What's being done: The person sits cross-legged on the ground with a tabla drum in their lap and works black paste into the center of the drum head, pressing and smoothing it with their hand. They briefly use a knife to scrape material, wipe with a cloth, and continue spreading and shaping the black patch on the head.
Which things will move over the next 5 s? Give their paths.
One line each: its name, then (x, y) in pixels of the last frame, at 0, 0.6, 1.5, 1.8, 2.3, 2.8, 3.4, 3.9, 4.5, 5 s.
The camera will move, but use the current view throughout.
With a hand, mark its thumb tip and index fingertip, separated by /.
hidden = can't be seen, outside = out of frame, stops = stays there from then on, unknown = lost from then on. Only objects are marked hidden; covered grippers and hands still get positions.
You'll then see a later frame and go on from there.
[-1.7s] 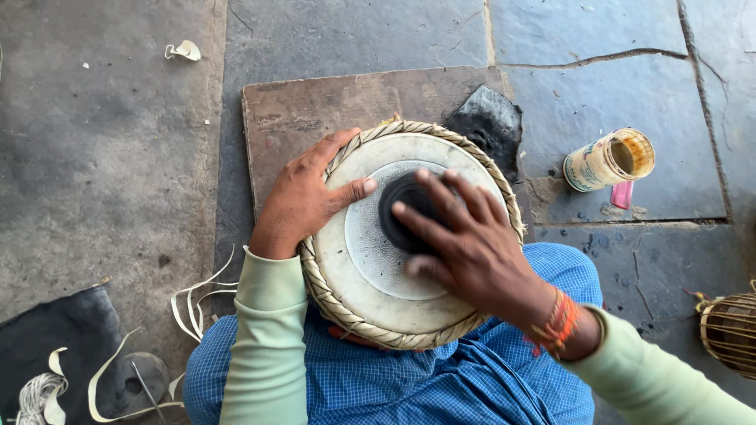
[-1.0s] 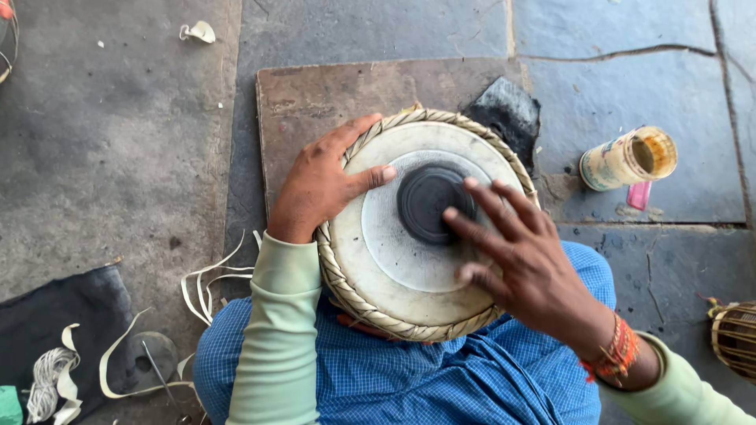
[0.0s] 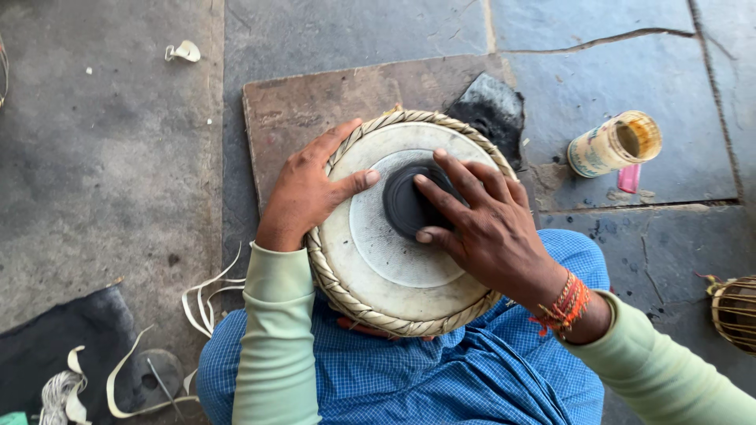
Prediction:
tabla drum with black center patch and braided rim: (416, 222) (397, 228) (414, 226) (416, 225) (417, 223) stops
left hand: (377, 178)/(354, 120) (337, 171)/(309, 127) (376, 174)/(353, 122) (376, 171)/(355, 122) (376, 169)/(353, 121) (379, 171)/(354, 120) (380, 171)/(354, 121) (373, 173)/(345, 121) (372, 155)/(347, 105) (376, 164)/(354, 113)
right hand: (423, 256)/(421, 197) (446, 253)/(443, 196) (422, 256)/(418, 194) (409, 267)/(391, 211) (418, 264)/(404, 204) (412, 258)/(405, 197) (405, 271)/(394, 210) (424, 297)/(418, 242) (431, 275)/(416, 212) (409, 276)/(395, 214)

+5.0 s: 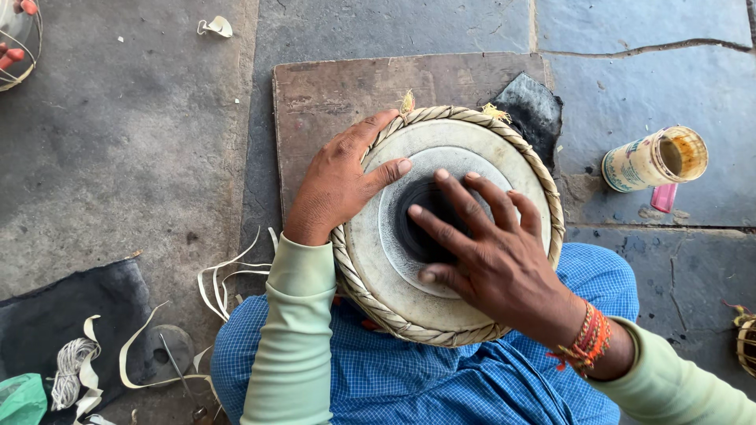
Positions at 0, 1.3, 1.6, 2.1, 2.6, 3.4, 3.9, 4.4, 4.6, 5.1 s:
left hand: (410, 165)/(391, 109) (405, 166)/(383, 115) (368, 150)/(361, 127) (396, 233)/(400, 235) (390, 151)/(348, 81) (387, 155)/(380, 115) (387, 156)/(379, 114) (378, 141)/(351, 125) (392, 165)/(376, 115) (397, 176)/(376, 118)
right hand: (435, 286)/(426, 220) (447, 294)/(447, 231) (477, 252)/(479, 201) (480, 245)/(483, 193) (458, 284)/(445, 225) (424, 291)/(409, 229) (432, 283)/(433, 219) (475, 258)/(481, 203) (464, 299)/(447, 236) (441, 308)/(423, 247)

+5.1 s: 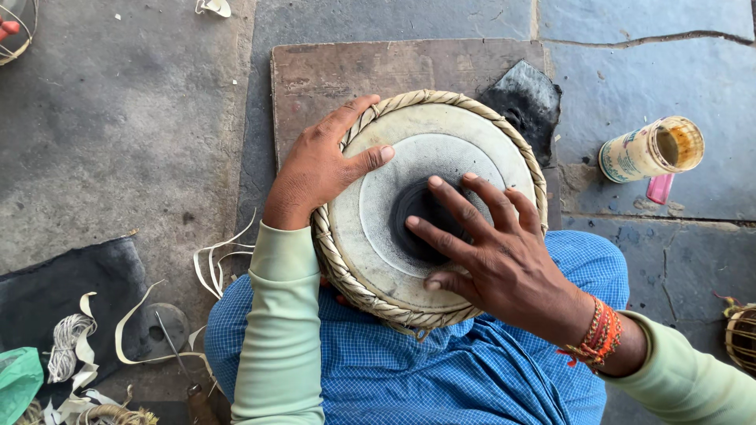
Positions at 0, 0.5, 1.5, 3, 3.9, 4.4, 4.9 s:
left hand: (393, 154)/(373, 96) (391, 159)/(372, 96) (323, 219)/(273, 166) (371, 133)/(359, 95) (365, 133)/(347, 104) (389, 151)/(370, 94) (391, 155)/(372, 95)
right hand: (433, 284)/(417, 224) (430, 276)/(421, 212) (513, 165)/(537, 109) (436, 280)/(421, 219) (454, 268)/(456, 207) (446, 268)/(429, 208) (439, 249)/(434, 190)

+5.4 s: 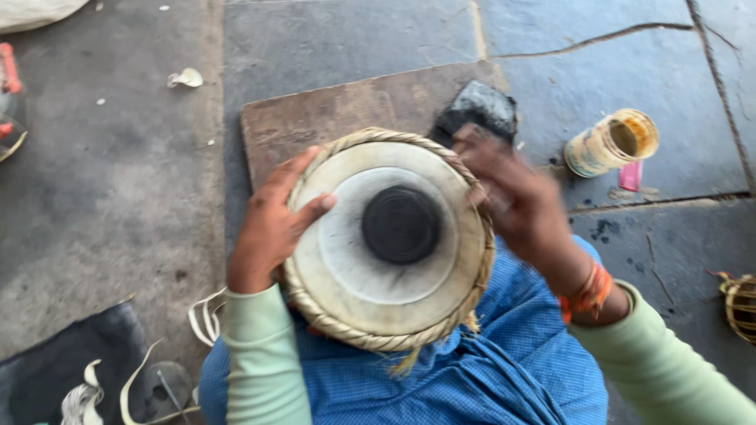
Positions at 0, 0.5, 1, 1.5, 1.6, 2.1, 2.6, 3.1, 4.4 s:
tabla drum with black center patch and braided rim: (386, 238) (402, 236) (395, 236) stops
left hand: (338, 197)/(314, 146) (317, 206)/(292, 161) (307, 200)/(285, 160) (230, 262)/(218, 266) (219, 260)/(212, 259) (181, 257)/(164, 257) (190, 268)/(173, 261) (200, 272)/(192, 266) (92, 384)/(94, 384)
right hand: (461, 195)/(460, 159) (441, 189)/(445, 150) (418, 183)/(414, 150) (429, 164)/(409, 185) (432, 165)/(413, 183) (456, 188)/(448, 186) (463, 191)/(456, 165) (484, 159)/(484, 141) (476, 167)/(471, 157)

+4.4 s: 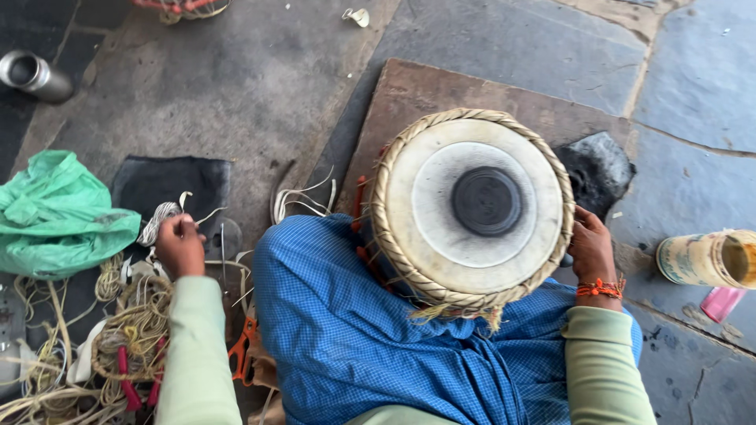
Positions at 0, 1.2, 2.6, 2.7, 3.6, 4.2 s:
thin flat metal knife blade: hidden (568, 93) (612, 178) (616, 181) (623, 160) (631, 162)
left hand: (190, 207)/(190, 208) (585, 128)/(586, 128) (601, 182)/(599, 180) (605, 184)/(603, 180) (611, 168)/(609, 154) (622, 169)/(615, 158)
right hand: (566, 211)/(565, 201) (619, 190)/(611, 165) (653, 191)/(655, 187) (645, 194)/(649, 186) (595, 176)/(601, 178) (588, 177)/(595, 162)

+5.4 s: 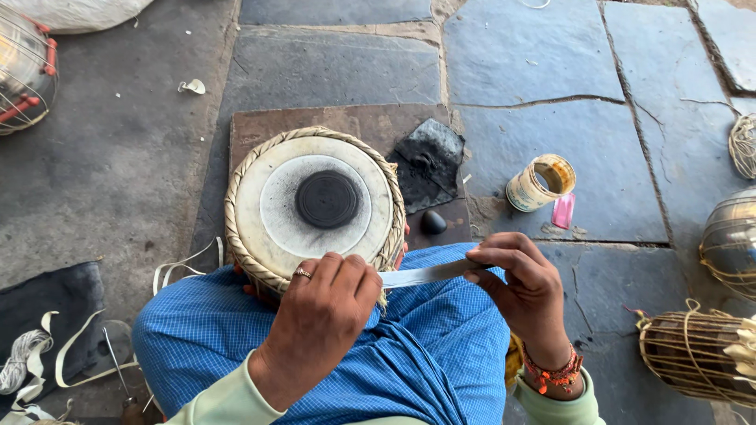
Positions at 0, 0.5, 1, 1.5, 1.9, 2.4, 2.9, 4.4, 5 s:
thin flat metal knife blade: (419, 275) (433, 267) (474, 237) (572, 260) (554, 288) (533, 305) (541, 302) (571, 278) (513, 300)
yellow and dark blue cloth rag: (514, 359) (514, 359) (514, 359) (514, 359) (514, 359) (514, 359) (514, 359) (523, 298) (540, 274)
left hand: (369, 292)/(363, 279) (388, 315)/(391, 317) (451, 284)/(449, 284) (530, 298)/(533, 298) (532, 308)/(537, 312) (512, 316)/(511, 316) (514, 313)/(512, 315) (510, 296)/(508, 299) (491, 319)/(484, 327)
right hand: (472, 277)/(478, 258) (533, 190)/(554, 169) (533, 194)/(557, 174) (533, 303)/(555, 270) (546, 322)/(558, 288) (535, 327)/(534, 310) (555, 322)/(546, 315) (547, 285)/(545, 269) (575, 261)/(567, 253)

